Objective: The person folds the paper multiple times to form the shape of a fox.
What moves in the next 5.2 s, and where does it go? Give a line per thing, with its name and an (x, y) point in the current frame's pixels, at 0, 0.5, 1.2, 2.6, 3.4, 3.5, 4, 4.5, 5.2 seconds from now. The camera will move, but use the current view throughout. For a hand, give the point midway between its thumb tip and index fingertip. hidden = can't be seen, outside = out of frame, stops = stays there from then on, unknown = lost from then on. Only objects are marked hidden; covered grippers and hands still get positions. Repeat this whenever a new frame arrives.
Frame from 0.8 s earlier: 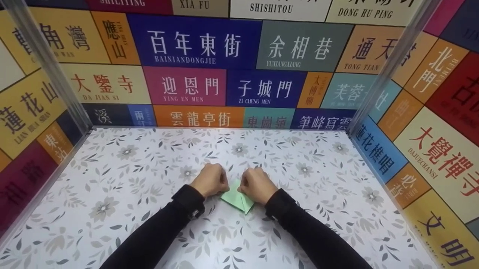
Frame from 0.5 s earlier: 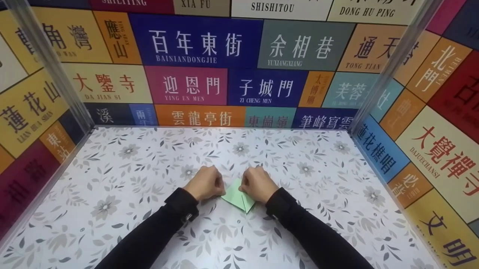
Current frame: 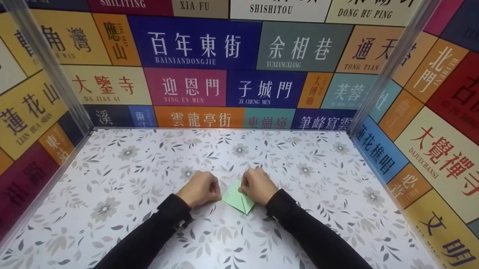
green folded origami paper: (238, 198) (238, 199) (241, 199) (241, 196) (237, 181) (237, 179) (235, 172) (235, 170) (233, 184)
left hand: (224, 192) (224, 192) (237, 187) (235, 185) (231, 169) (231, 166) (230, 162) (226, 159) (230, 173)
right hand: (246, 185) (247, 185) (246, 185) (250, 178) (251, 170) (252, 167) (254, 163) (258, 164) (251, 186)

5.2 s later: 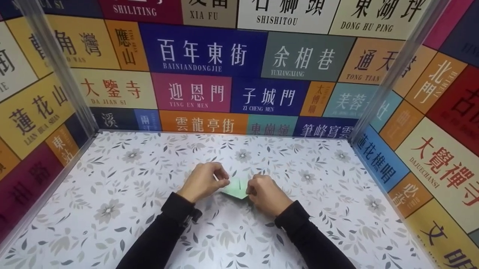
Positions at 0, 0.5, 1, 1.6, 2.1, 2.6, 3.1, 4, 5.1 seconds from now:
left hand: (233, 178) (238, 193) (240, 198) (229, 189) (227, 187) (229, 189) (230, 189) (231, 188) (231, 181)
right hand: (254, 191) (251, 199) (249, 199) (250, 198) (248, 196) (253, 192) (262, 185) (265, 179) (264, 181)

